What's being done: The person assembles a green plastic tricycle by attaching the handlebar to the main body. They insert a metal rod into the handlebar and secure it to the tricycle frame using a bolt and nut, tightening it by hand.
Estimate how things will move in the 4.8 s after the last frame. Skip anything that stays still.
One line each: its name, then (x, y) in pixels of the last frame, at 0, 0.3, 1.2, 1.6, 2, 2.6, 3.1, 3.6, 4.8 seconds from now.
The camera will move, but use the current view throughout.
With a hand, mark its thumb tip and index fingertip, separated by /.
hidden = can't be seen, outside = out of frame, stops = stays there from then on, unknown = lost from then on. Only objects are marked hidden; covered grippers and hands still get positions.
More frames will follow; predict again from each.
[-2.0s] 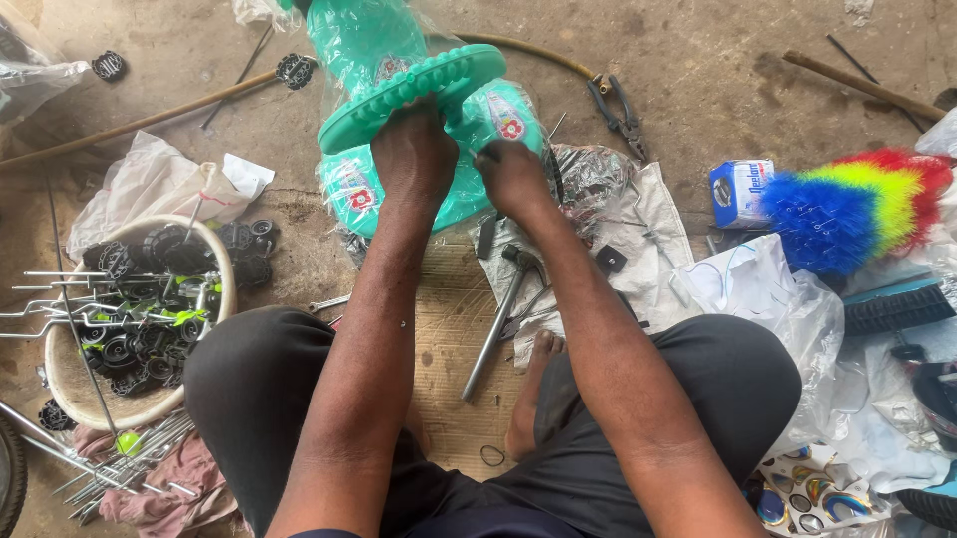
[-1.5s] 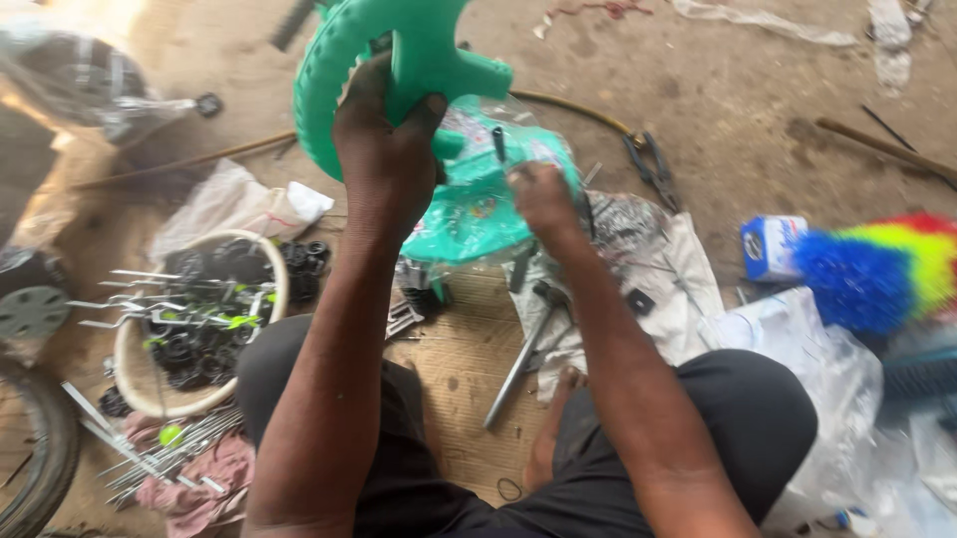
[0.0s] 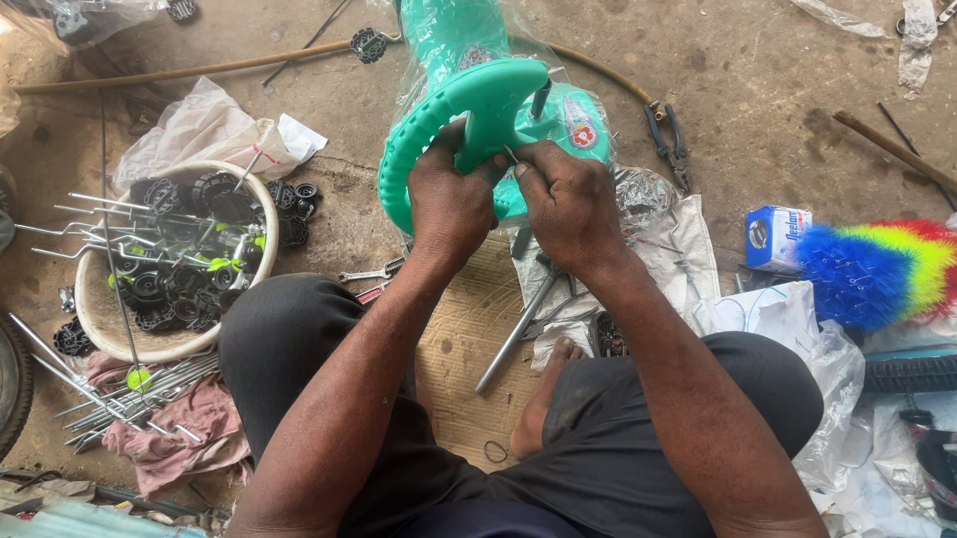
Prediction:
green plastic backrest with ridged handle: (467, 127) (471, 133) (475, 151) (477, 148) (482, 149) (492, 125) (512, 129) (507, 137) (600, 167)
small thin metal rod: (511, 155) (510, 159) hidden hidden hidden (533, 154) (609, 167) (600, 126) hidden
left hand: (504, 157)/(485, 125) (503, 159)/(489, 125) (493, 171)/(493, 164) (494, 171)/(496, 166) (504, 179)/(505, 164) (486, 164)/(482, 121) (487, 144)/(520, 132) (426, 112)/(496, 79) (528, 193)/(529, 160)
right hand: (523, 165)/(514, 155) (519, 171)/(513, 161) (517, 172)/(513, 170) (520, 166)/(514, 165) (534, 163)/(522, 162) (542, 157)/(530, 154) (622, 130)/(590, 153) (591, 136)/(563, 145) (635, 111)/(618, 115)

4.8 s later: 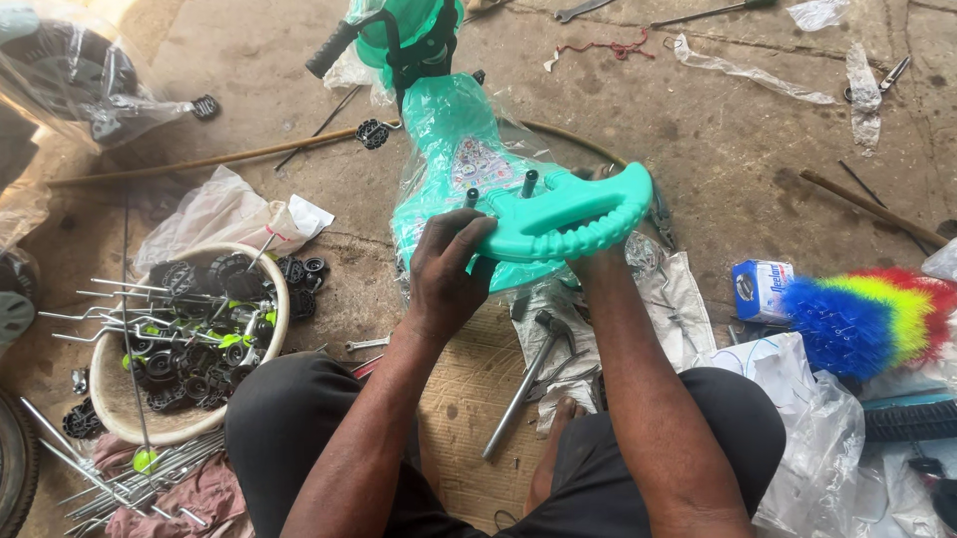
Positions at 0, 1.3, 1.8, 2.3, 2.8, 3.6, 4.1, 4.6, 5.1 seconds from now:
green plastic backrest with ridged handle: (561, 221) (484, 151) (499, 177) (512, 194) (580, 154) (480, 125) (470, 124) (470, 121) (478, 157)
small thin metal rod: hidden (565, 156) (606, 171) (613, 161) (647, 118) (590, 128) (592, 117) (591, 95) hidden
left hand: (495, 248)/(492, 221) (532, 265)/(507, 210) outside outside (530, 268)/(512, 224) (466, 179)/(468, 162) (464, 181)/(465, 164) (460, 181)/(467, 176) (468, 193)/(459, 176)
right hand: (590, 169)/(575, 173) (515, 196)/(533, 181) (559, 199)/(566, 164) (570, 176)/(566, 159) (615, 142)/(624, 150) (542, 148)/(569, 111) (549, 134)/(579, 89) (563, 88)/(563, 79) (579, 97)/(571, 130)

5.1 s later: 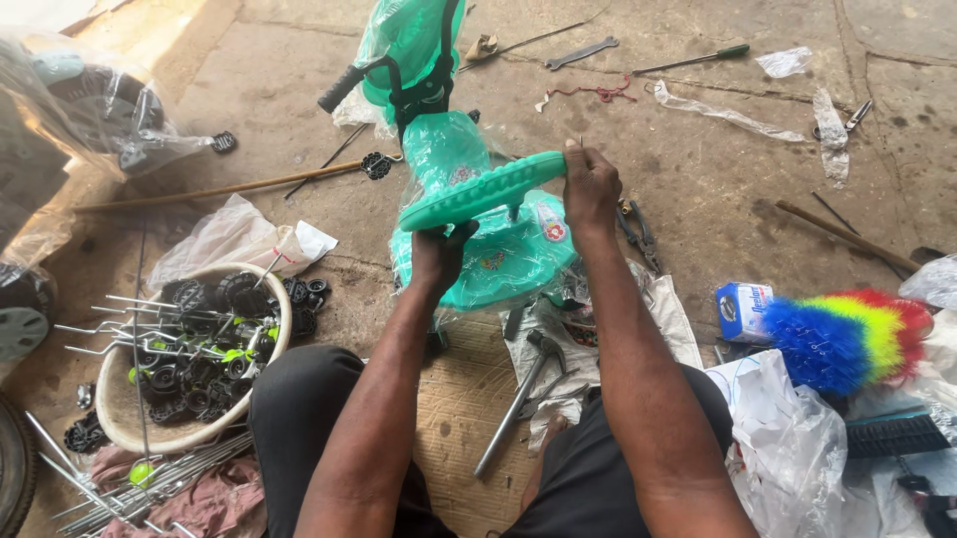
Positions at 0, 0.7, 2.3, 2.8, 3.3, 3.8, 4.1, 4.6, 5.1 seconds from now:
green plastic backrest with ridged handle: (484, 190) (490, 203) (544, 226) (513, 230) (525, 215) (548, 163) (604, 170) (542, 192) (531, 202)
small thin metal rod: hidden hidden (591, 206) (553, 208) (558, 201) hidden hidden hidden hidden
left hand: (474, 222)/(466, 207) (479, 233)/(467, 226) (385, 110)/(390, 109) (488, 172)/(494, 182) (494, 246)/(478, 216) (521, 198)/(514, 173) (581, 286)/(589, 232) (524, 235)/(516, 208) (522, 241)/(513, 222)
right hand: (572, 139)/(566, 168) (560, 164)/(562, 175) (554, 205)/(544, 231) (518, 208)/(505, 242) (525, 195)/(510, 227) (581, 165)/(560, 152) (600, 220)/(613, 187) (590, 210)/(575, 168) (576, 202)/(557, 170)

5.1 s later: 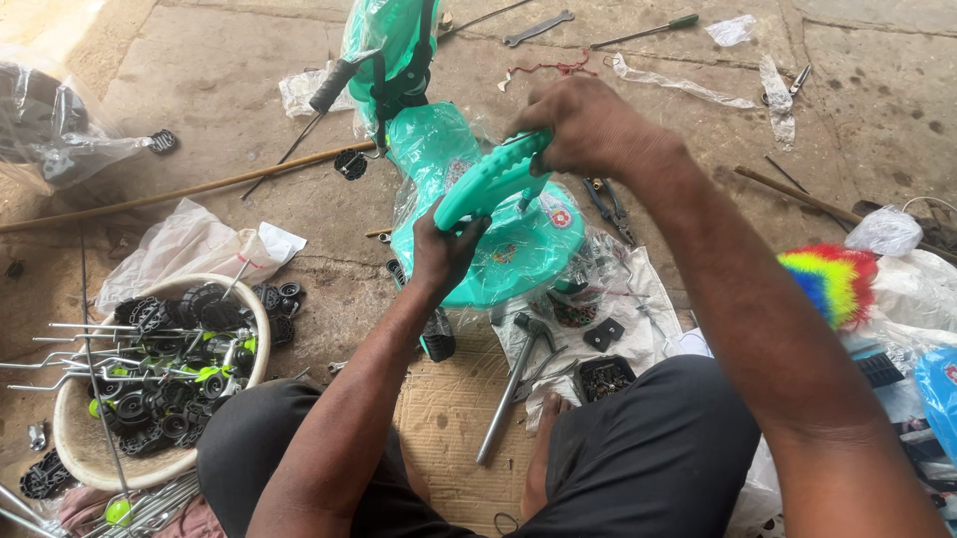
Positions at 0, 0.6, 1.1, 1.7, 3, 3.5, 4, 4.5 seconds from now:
green plastic backrest with ridged handle: (492, 181) (480, 203) (494, 222) (497, 212) (593, 223) (592, 229) (555, 228) (521, 262)
green plastic tricycle in clear wrap: (453, 169) (453, 169) (453, 169) (461, 188) (481, 237) (491, 241) (473, 245) (463, 242)
small thin metal rod: hidden hidden hidden hidden (654, 163) (650, 167) (609, 159) hidden
left hand: (486, 221)/(476, 202) (476, 245)/(464, 224) (371, 205)/(365, 189) (377, 102)/(363, 92) (372, 255)/(354, 251) (367, 260)/(346, 261) (312, 215)/(302, 222) (293, 188)/(263, 168)
right hand: (537, 177)/(515, 146) (524, 164)/(522, 165) (558, 168)/(546, 139) (530, 174)/(540, 165) (614, 182)/(625, 158) (612, 190)/(621, 159) (588, 173)/(575, 159) (553, 227)/(536, 211)

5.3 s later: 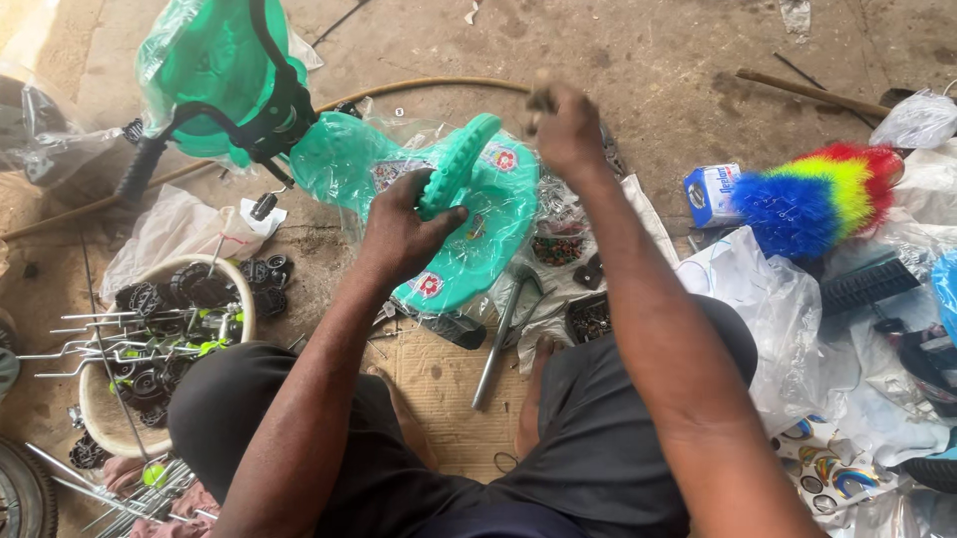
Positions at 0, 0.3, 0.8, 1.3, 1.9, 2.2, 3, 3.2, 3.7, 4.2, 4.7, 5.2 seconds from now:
green plastic backrest with ridged handle: (458, 167) (445, 160) (366, 148) (217, 177) hidden hidden (189, 227) (131, 244) (193, 213) (244, 188) (253, 186) (267, 167)
green plastic tricycle in clear wrap: (392, 179) (384, 169) (341, 172) (289, 205) (303, 196) (313, 207) (297, 223) (301, 228) (362, 217) (364, 214) (371, 212) (365, 201)
small thin metal rod: hidden hidden hidden hidden hidden hidden (370, 152) (384, 156) (418, 169) (441, 179) (458, 186) (448, 185)
left hand: (457, 212)/(428, 174) (426, 202)/(413, 158) (346, 197)/(325, 149) (198, 214)/(118, 161) unknown
right hand: (534, 118)/(525, 113) (533, 161)/(548, 152) (442, 203)/(453, 196) (338, 232)/(348, 222) (327, 188)/(341, 190) (364, 142)/(377, 147) (323, 166)/(326, 149) (343, 167)/(345, 155) (415, 182)/(424, 182) (424, 182)/(429, 187) (442, 189)/(437, 189) (441, 194)/(439, 180)

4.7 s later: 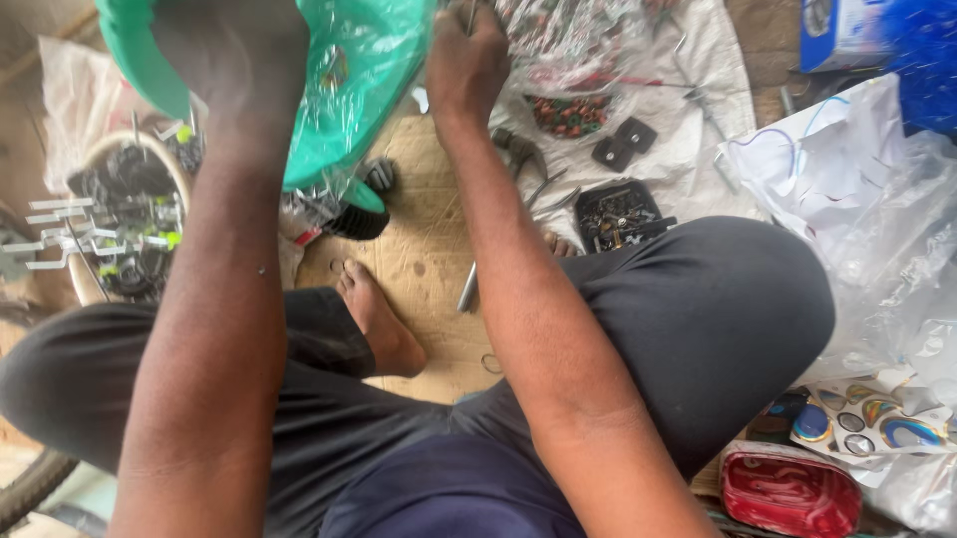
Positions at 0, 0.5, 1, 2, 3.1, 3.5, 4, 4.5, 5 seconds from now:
green plastic backrest with ridged handle: (147, 57) (160, 19) outside outside (32, 61) (57, 52) (221, 98) (192, 56) (211, 62)
green plastic tricycle in clear wrap: (341, 78) (328, 60) (327, 46) (94, 163) stops
small thin metal rod: (473, 15) (456, 17) (442, 19) hidden (154, 113) (157, 109) (229, 93) (285, 80) (275, 103)
left hand: outside outside outside outside (132, 91)/(32, 41) (163, 83)/(48, 34) (273, 129)/(252, 95) (267, 90)/(222, 40) (288, 101)/(266, 44)
right hand: (446, 24)/(442, 25) (446, 34)/(443, 8) (434, 26)/outside (222, 111)/(195, 47) (200, 149)/(159, 96) (203, 150)/(166, 96) (294, 139)/(289, 115) (293, 112)/(292, 94) (284, 121)/(284, 108)

